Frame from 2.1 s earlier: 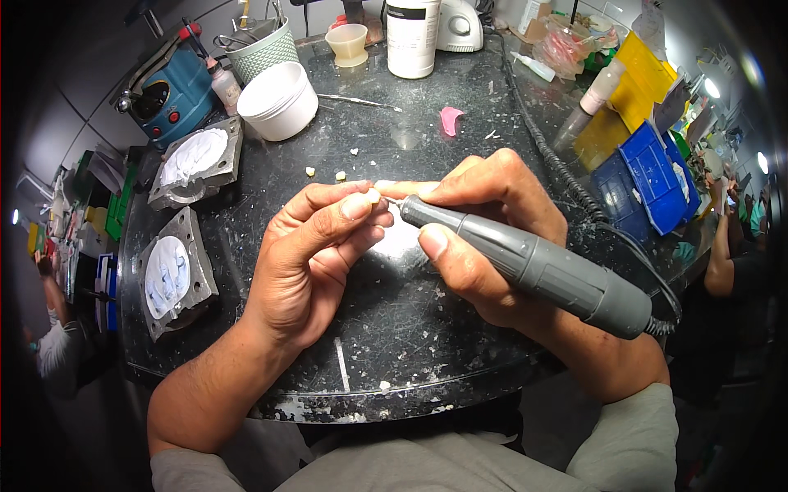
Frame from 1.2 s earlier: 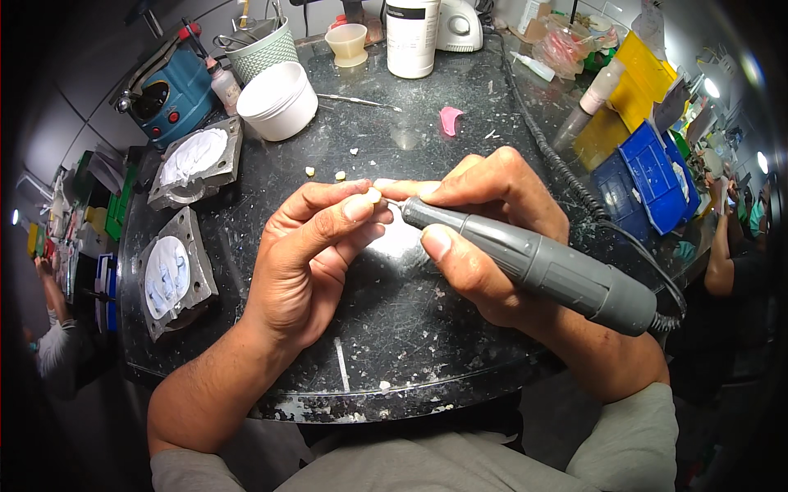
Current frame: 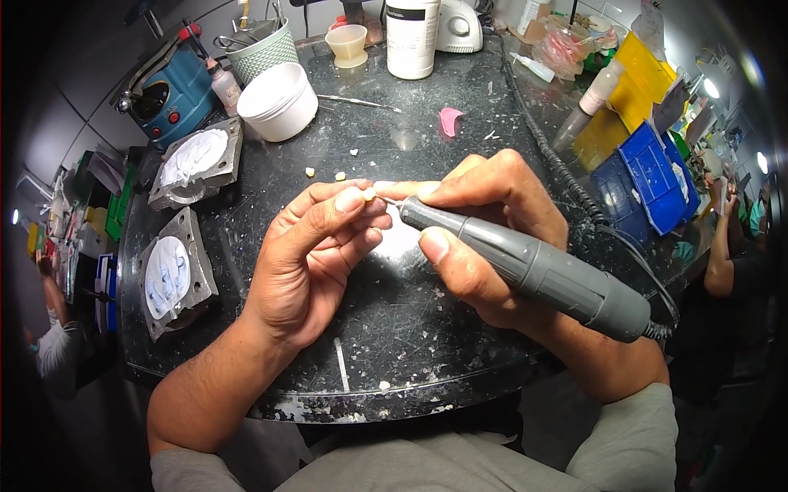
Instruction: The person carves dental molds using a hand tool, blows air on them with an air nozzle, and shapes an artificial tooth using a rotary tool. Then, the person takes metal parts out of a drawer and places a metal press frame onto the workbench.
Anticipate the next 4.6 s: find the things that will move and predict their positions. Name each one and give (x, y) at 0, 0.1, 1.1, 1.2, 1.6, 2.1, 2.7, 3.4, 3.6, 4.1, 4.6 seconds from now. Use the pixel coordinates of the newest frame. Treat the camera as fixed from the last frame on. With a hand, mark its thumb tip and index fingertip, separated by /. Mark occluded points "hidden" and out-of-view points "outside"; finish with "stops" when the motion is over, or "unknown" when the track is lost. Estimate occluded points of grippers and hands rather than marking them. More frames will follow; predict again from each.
grey rotary handpiece: (529, 264) (528, 265) (523, 266) (523, 267) (518, 269) (527, 261) (521, 261) (523, 260) (530, 255) (535, 254) (535, 249)
left hand: (338, 196)/(361, 183) (338, 198)/(360, 183) (336, 198)/(354, 178) (336, 201)/(354, 179) (339, 203)/(353, 185) (335, 194)/(356, 178) (338, 200)/(353, 180) (358, 200)/(373, 164) (363, 208)/(373, 167) (357, 205)/(374, 162) (355, 206)/(373, 170)
right hand: (428, 236)/(438, 199) (431, 238)/(441, 197) (414, 238)/(431, 198) (427, 237)/(438, 194) (409, 240)/(427, 199) (434, 234)/(440, 190) (415, 233)/(429, 199) (421, 236)/(431, 196) (427, 234)/(437, 194) (440, 231)/(444, 191) (437, 226)/(439, 194)

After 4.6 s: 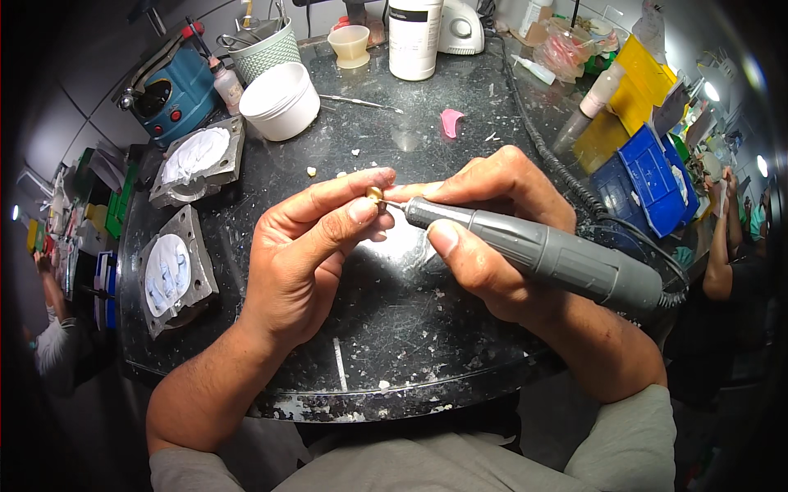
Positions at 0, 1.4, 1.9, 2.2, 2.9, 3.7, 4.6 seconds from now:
left hand: (357, 206)/(375, 170) (362, 205)/(383, 173) (360, 206)/(382, 174) (356, 206)/(380, 175) (366, 210)/(382, 170) (361, 205)/(381, 170) (374, 221)/(372, 179)

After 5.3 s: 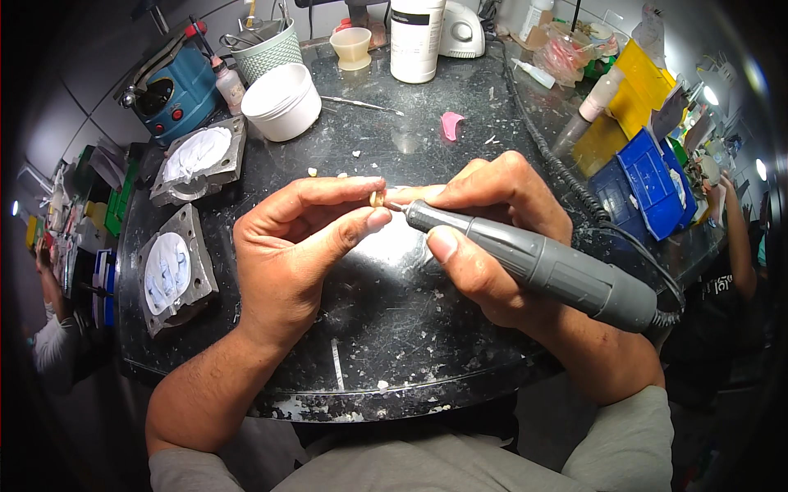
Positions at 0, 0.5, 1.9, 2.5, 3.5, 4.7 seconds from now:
grey rotary handpiece: (533, 261) (549, 223) (466, 156) stops
grey drawer of assorted containers: hidden hidden (181, 324) (176, 334) (156, 339) (156, 339)
left hand: (375, 220)/(370, 181) (370, 201)/(367, 178) (162, 337)/(175, 329) (143, 346)/(147, 351) (161, 383)/(162, 382) (210, 332)/(215, 329)
right hand: (440, 235)/(451, 196) (466, 186)/(462, 153) (324, 382)/(303, 355) (298, 373)/(284, 355) (245, 405)/(258, 398) (199, 394)/(154, 357)

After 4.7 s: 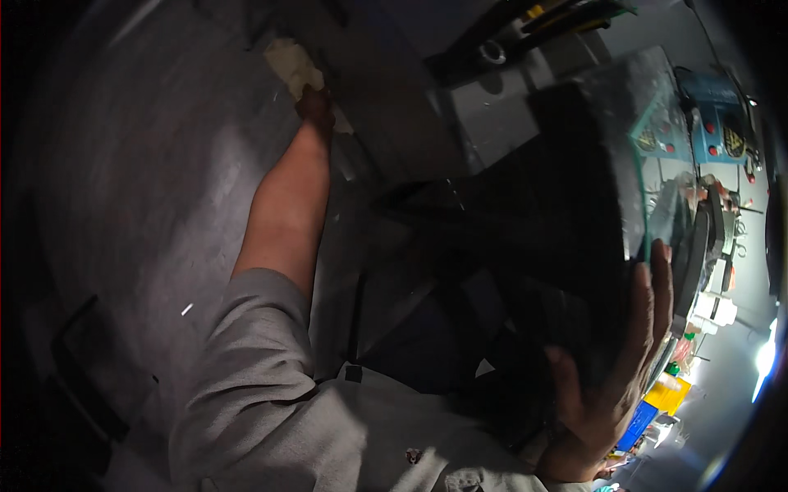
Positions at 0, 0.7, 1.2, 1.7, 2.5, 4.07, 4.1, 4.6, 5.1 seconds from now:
grey drawer of flat boxes and metal parts: (335, 113) (317, 81) (310, 96) (276, 121) stops
clear plastic bag of metal tubes: hidden hidden hidden (291, 124) (200, 167) (341, 296) (340, 294) (340, 282) (295, 205)
silver metal tube: hidden hidden hidden hidden hidden hidden hidden (327, 267) (370, 276)
left hand: (316, 81)/(317, 82) (302, 51)/(307, 58) (279, 63)/(274, 68) (285, 109)/(259, 98) (212, 148)/(216, 145) (296, 207)/(327, 191) (296, 209)/(325, 191) (288, 208)/(332, 196) (265, 158)/(294, 149)
right hand: (561, 337)/(634, 261) (575, 325)/(638, 235) (565, 332)/(630, 224) (563, 313)/(623, 214) (527, 368)/(536, 325) (400, 301)/(403, 274) (386, 296)/(386, 272) (369, 289)/(369, 261) (406, 300)/(425, 261)

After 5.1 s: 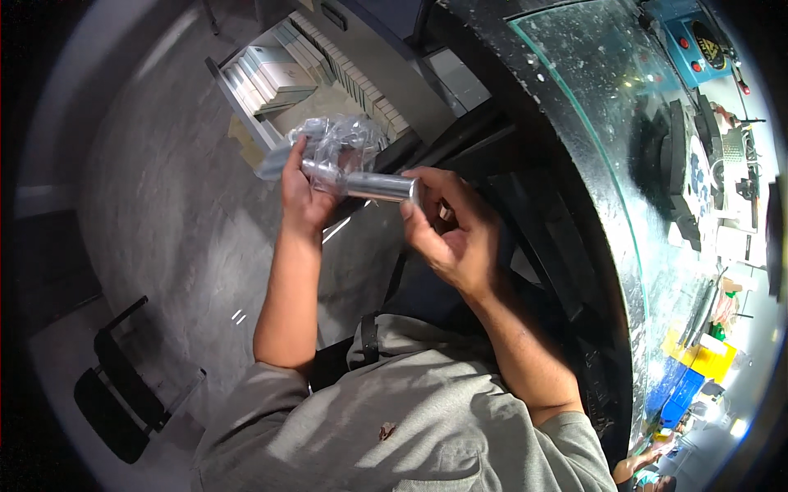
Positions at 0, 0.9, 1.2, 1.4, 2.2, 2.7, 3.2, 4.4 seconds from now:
grey drawer of flat boxes and metal parts: (305, 98) (305, 98) (305, 98) (305, 98) (305, 98) (305, 98) (305, 98) (322, 105)
clear plastic bag of metal tubes: (323, 151) (366, 130) stops
silver metal tube: (373, 186) (478, 293) (501, 337) (515, 386) (649, 436) (657, 380) (664, 381) hidden
black metal screw press frame: (425, 22) (425, 22) (425, 22) outside hidden hidden hidden (708, 282)
left hand: (303, 133)/(327, 127) outside outside outside (771, 224)/(752, 251) (734, 252)/(718, 271) (725, 275)/(718, 263) (307, 156)/(316, 156)
right hand: (405, 207)/(415, 171) (503, 262)/(466, 270) (487, 303)/(470, 306) (491, 388)/(483, 376) (665, 428)/(659, 407) (655, 384)/(666, 374) (662, 376)/(673, 366) (725, 322)/(728, 304)

